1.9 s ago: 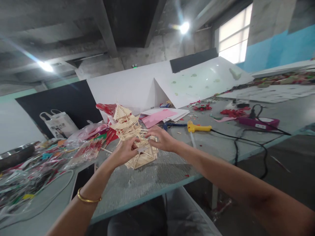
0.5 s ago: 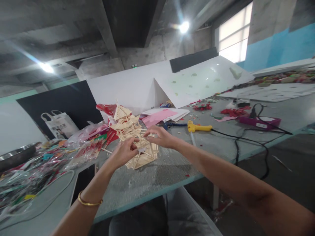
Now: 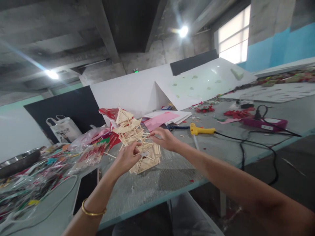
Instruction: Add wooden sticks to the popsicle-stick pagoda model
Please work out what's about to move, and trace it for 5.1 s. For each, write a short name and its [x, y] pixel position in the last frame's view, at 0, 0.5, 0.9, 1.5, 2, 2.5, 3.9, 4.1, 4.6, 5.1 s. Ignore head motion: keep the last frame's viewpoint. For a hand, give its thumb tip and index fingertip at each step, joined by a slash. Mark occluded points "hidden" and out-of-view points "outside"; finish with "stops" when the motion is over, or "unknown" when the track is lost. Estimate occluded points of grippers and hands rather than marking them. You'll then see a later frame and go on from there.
blue-handled cutting pliers: [173, 127] [173, 127] [173, 127] [173, 127] [173, 127] [173, 127] [166, 128] [165, 121] [160, 120] [151, 125]
short white stick piece: [142, 155] [142, 155] [143, 154] [142, 155] [142, 155] [135, 127] [127, 137] [127, 132] [136, 116] [135, 120]
left hand: [140, 155]/[142, 146] [140, 155]/[143, 145] [140, 155]/[141, 148] [141, 155]/[141, 149] [142, 156]/[140, 148] [122, 132]/[122, 130] [126, 141]/[129, 140] [126, 136]/[129, 135] [136, 118]/[135, 118] [133, 123]/[134, 121]
right hand: [152, 138]/[149, 138] [167, 126]/[170, 124] [156, 126]/[156, 127] [148, 155]/[148, 154] [149, 156]/[148, 156] [139, 123]/[138, 122] [166, 130]/[167, 129] [165, 119]/[165, 123] [160, 129]/[158, 127] [157, 135]/[153, 129]

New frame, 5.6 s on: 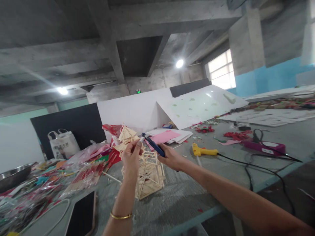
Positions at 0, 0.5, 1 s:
blue-handled cutting pliers: [154, 145] [153, 148] [161, 141]
right hand: [159, 157]/[157, 153] [159, 159]/[156, 155] [161, 149]/[159, 145]

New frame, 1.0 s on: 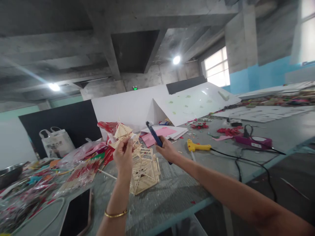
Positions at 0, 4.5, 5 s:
blue-handled cutting pliers: [156, 137] [160, 144] [160, 144]
right hand: [156, 146]/[155, 142] [145, 133]/[147, 133] [154, 135]/[156, 135]

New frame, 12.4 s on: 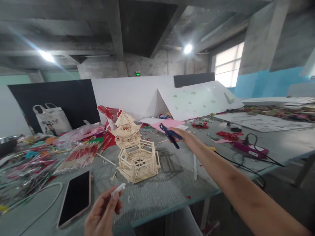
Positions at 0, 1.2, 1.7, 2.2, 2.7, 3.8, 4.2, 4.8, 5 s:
blue-handled cutting pliers: [170, 134] [171, 143] stops
short white stick piece: [119, 189] [134, 200] [137, 199] [136, 201] [140, 203] [133, 189] [146, 181] [145, 176] [145, 170]
left hand: [119, 194]/[118, 189] [132, 203]/[130, 201] unknown
right hand: [167, 130]/[168, 137] [137, 205]/[135, 202] [142, 206]/[139, 206] [144, 198]/[139, 195] [146, 203]/[144, 208] [170, 169]/[163, 170] [161, 177]/[157, 171] [149, 165]/[150, 166] [147, 165]/[148, 165]

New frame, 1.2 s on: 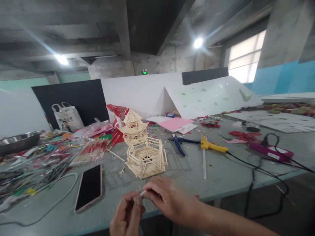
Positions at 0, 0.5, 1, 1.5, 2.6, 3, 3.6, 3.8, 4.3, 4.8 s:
short white stick piece: [143, 193] [145, 193] [144, 194] [148, 197] [141, 183] [154, 176] [152, 172] [153, 166] [152, 162] [152, 162]
right hand: [145, 198]/[144, 195] [150, 199]/[147, 199] [152, 192]/[147, 189] [154, 197]/[152, 202] [178, 167]/[170, 167] [168, 174]/[164, 168] [157, 162]/[157, 163] [154, 161]/[155, 162] [153, 160]/[153, 161] [152, 158]/[152, 160]

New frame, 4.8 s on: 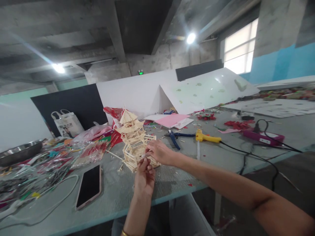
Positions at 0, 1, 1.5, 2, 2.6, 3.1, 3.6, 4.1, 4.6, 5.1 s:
left hand: [147, 159]/[145, 160] [147, 159]/[145, 159] [148, 158]/[145, 160] [147, 159]/[144, 160] [147, 158]/[145, 159] [147, 157]/[144, 160] [148, 158]/[144, 159] [139, 169]/[136, 166] [144, 156]/[147, 145] [145, 155]/[148, 144]
right hand: [147, 153]/[147, 155] [146, 153]/[147, 154] [147, 154]/[146, 154] [146, 155]/[144, 153] [148, 155]/[143, 153] [150, 154]/[144, 151] [150, 154]/[143, 152] [150, 153]/[143, 152] [149, 154]/[144, 152] [155, 148]/[149, 143]

